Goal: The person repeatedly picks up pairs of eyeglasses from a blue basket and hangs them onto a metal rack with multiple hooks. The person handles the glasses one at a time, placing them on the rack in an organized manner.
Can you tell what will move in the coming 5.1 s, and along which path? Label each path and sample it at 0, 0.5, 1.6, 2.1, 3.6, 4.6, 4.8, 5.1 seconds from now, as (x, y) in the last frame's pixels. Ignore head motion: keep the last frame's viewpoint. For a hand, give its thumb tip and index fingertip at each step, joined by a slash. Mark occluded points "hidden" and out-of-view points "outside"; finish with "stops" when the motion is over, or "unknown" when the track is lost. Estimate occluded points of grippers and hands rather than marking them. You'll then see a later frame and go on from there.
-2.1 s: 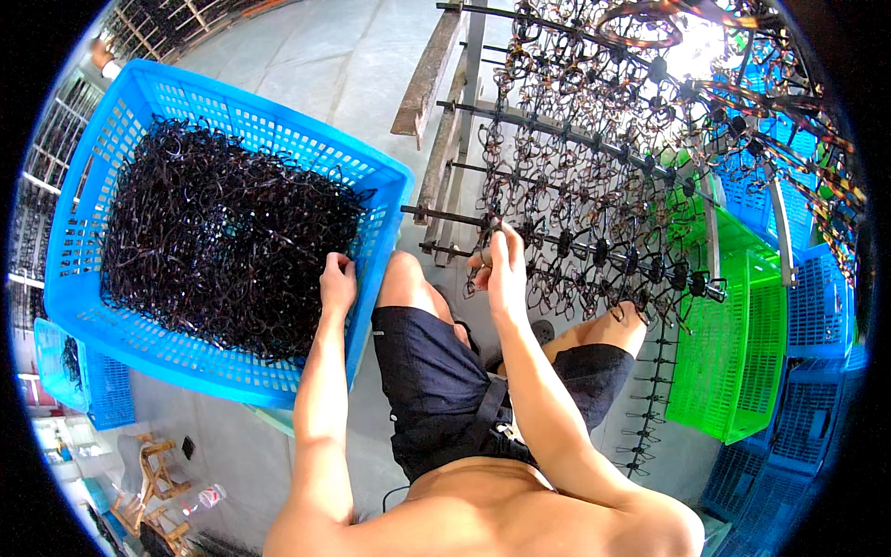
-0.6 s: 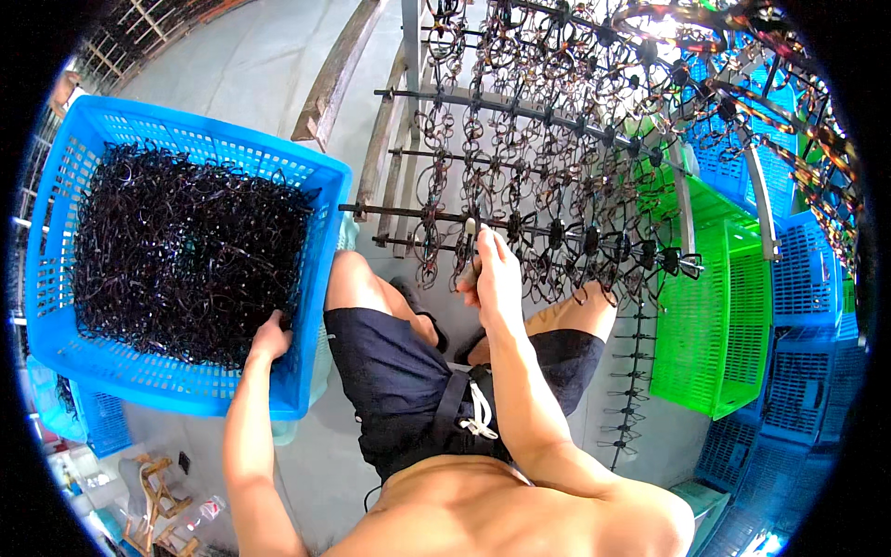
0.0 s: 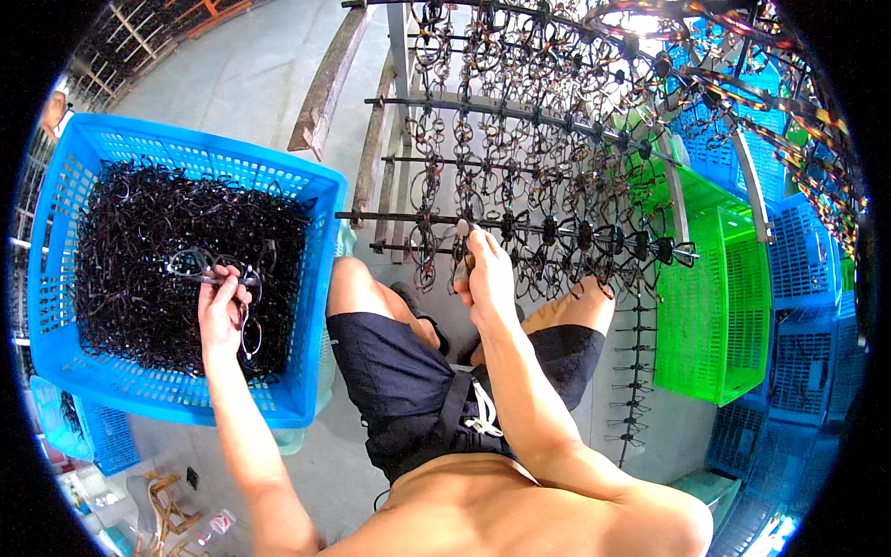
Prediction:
dark eyeglass frame: hidden (461, 258) (505, 261) (503, 265) (553, 262) hidden hidden hidden
dark eyeglass frame: (209, 267) (258, 267) (385, 319) (415, 296) (450, 298) (545, 303) (600, 272) (598, 265)
dark eyeglass frame: (242, 299) (278, 308) (382, 358) (417, 355) (445, 355) (492, 358) (480, 345) (438, 326)
dark eyeglass frame: (249, 323) (283, 332) (381, 379) (413, 375) (440, 376) (496, 368) (485, 365) (467, 352)
left hand: (231, 278)/(227, 271) (275, 274)/(280, 275) (387, 322)/(384, 309) (441, 315)/(423, 312) (464, 314)/(472, 312) (494, 324)/(501, 295) (467, 351)/(485, 315) (453, 341)/(463, 324)
right hand: (477, 232)/(463, 233) (484, 217)/(463, 231) (529, 229)/(513, 233) (529, 215)/(511, 232) (572, 225)/(553, 238) (560, 297)/(555, 280) (618, 250)/(608, 248) (616, 237)/(602, 237)

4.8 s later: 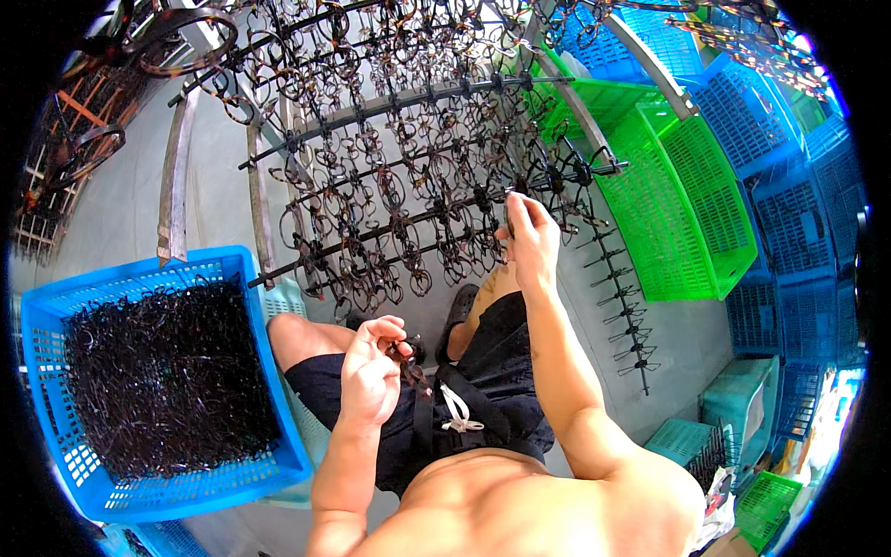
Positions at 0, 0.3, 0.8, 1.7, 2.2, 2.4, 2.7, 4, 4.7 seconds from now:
dark eyeglass frame: (404, 356) (365, 351) (391, 338) (428, 321) (548, 193) (538, 179) (536, 185) hidden hidden
dark eyeglass frame: (416, 373) (402, 365) (407, 363) (426, 348) (440, 338) (446, 334) (451, 323) (574, 171) hidden
left hand: (394, 366)/(395, 326) (385, 359)/(387, 340) (407, 355)/(418, 346) (431, 328)/(427, 313) (403, 350)/(408, 326) (373, 349)/(377, 330) (365, 336)/(372, 320) (219, 309)/(214, 305) (243, 284)/(237, 297)
right hand: (517, 200)/(509, 202) (510, 187)/(499, 194) (503, 181)/(498, 204) (435, 328)/(431, 299) (551, 178)/(551, 165) (544, 172)/(542, 169) (542, 169)/(541, 166) (579, 162)/(578, 165) (592, 191)/(615, 181)

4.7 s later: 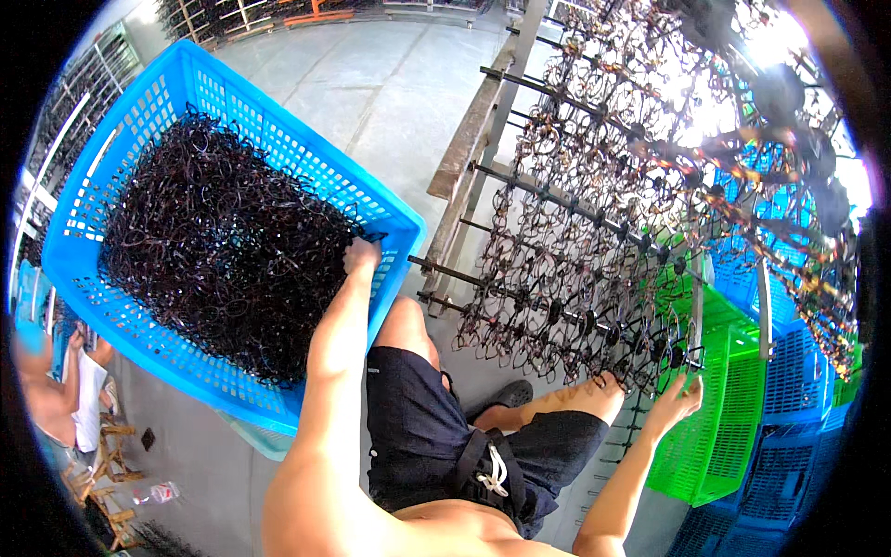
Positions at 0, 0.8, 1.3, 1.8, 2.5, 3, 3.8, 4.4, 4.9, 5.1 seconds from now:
dark eyeglass frame: (368, 240) (407, 300) (534, 382) (697, 369) (692, 350) (690, 351) hidden hidden hidden hidden
dark eyeglass frame: hidden (388, 335) (464, 368) (548, 409) (453, 359) (400, 252) (425, 255) (476, 261) (479, 252) hidden
left hand: (374, 240)/(356, 243) (382, 330)/(388, 340) (465, 390)/(468, 380) (534, 391)/(550, 369) (498, 343)/(509, 334) (417, 250)/(434, 263) (443, 261)/(451, 283) (475, 269)/(479, 268) (458, 258)/(460, 266) (358, 257)/(360, 256)
right hand: (682, 375)/(697, 377) (396, 318)/(389, 309) (551, 381)/(521, 359) (701, 373)/(698, 371) (702, 353)/(697, 359) (702, 349)/(696, 354) (697, 341)/(687, 345) (700, 341)/(689, 351) (701, 337)/(690, 348) (698, 361)/(708, 348)

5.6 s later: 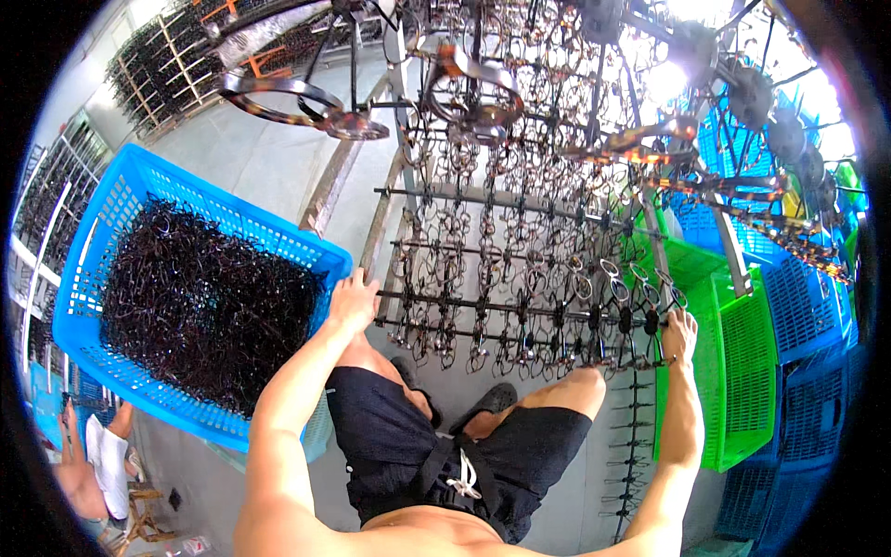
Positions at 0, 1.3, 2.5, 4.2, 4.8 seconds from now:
black hook rod full of eyeglass frames: (522, 311) (555, 208) (510, 194) stops
black rod with empty hooks: (632, 439) (632, 439) (633, 465) (509, 308) (499, 302)
left hand: (369, 300)/(368, 285) (338, 198)/(332, 172) (516, 431)/(511, 414) (421, 289)/(417, 276) (411, 283)/(407, 273)
right hand: (667, 326)/(669, 316) (727, 257)/(737, 231) (643, 492)/(656, 503) (593, 286)/(620, 285) (583, 272)/(599, 269)

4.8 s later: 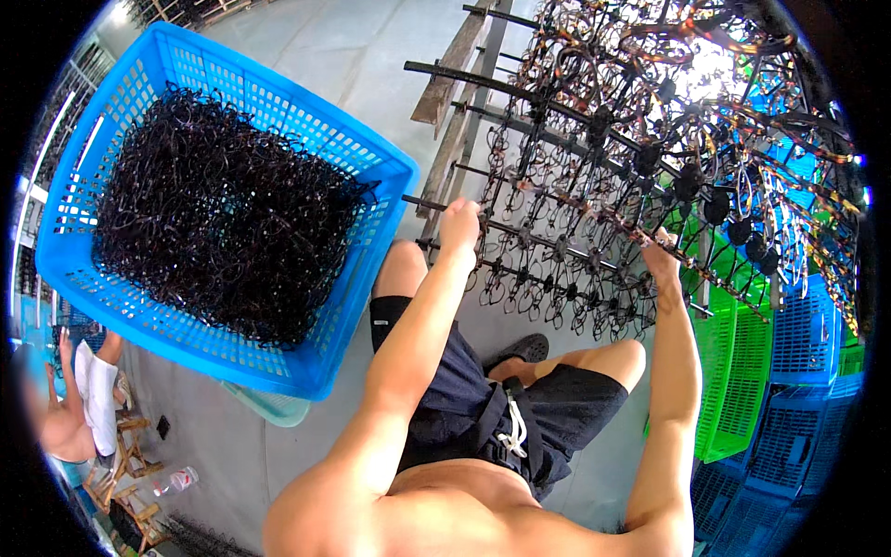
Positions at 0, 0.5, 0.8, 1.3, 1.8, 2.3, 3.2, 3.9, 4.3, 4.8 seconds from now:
dark eyeglass frame: hidden hidden (318, 268) (387, 341) (495, 289) (479, 260) (478, 243) (470, 260) stops
dark eyeglass frame: hidden hidden hidden hidden (387, 310) (439, 270) (445, 232) (530, 295) (530, 273) (524, 267)
left hand: (473, 208)/(465, 196) (330, 263)/(327, 255) (320, 279)/(317, 265) (401, 353)/(411, 350) (401, 320)/(403, 310) (452, 216)/(460, 219) (427, 230)/(436, 231) (329, 257)/(312, 259) (314, 266)/(310, 262) (330, 266)/(329, 261)
right hand: (638, 236)/(651, 237) (640, 266)/(665, 262) (639, 273)/(677, 265) (422, 341)/(411, 311) (498, 277)/(487, 276) (497, 227)/(483, 227) (491, 223)/(474, 233) (546, 282)/(538, 272) (544, 243)/(528, 247) (545, 232)/(526, 245)

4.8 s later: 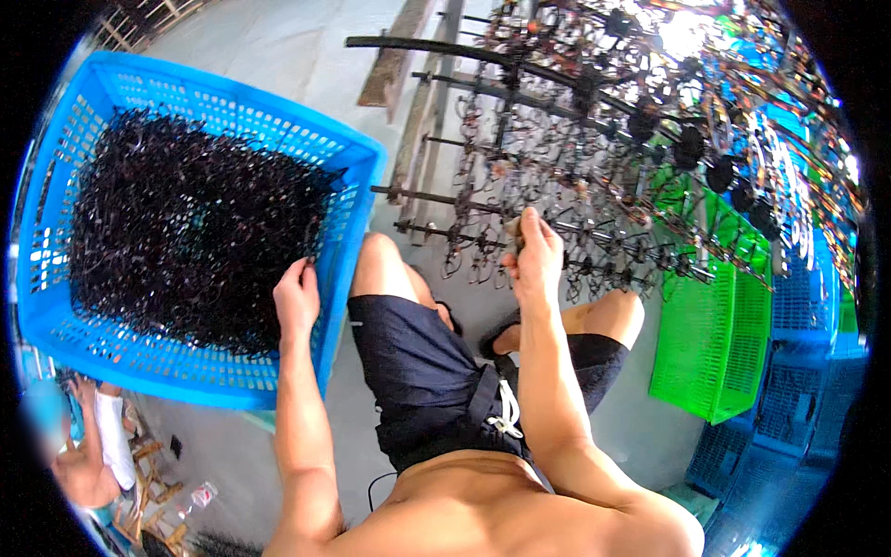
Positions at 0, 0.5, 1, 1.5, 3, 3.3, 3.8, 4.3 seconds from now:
dark eyeglass frame: (309, 260) (325, 292) (559, 282) (557, 263) hidden hidden hidden hidden
dark eyeglass frame: hidden hidden (400, 313) (414, 328) (480, 303) (595, 293) (599, 258) (598, 253)
left hand: (309, 265)/(307, 259) (357, 299)/(357, 288) (389, 327)/(396, 304) (381, 342)/(386, 336) (458, 321)/(460, 308) (291, 311)/(286, 308) (283, 303)/(277, 307) (291, 324)/(279, 324)
right hand: (533, 209)/(514, 224) (509, 274)/(543, 248) (578, 262)/(570, 256) (572, 227)/(557, 234) (507, 299)/(482, 285) (607, 283)/(604, 271) (614, 242)/(613, 242) (614, 229)/(612, 233)

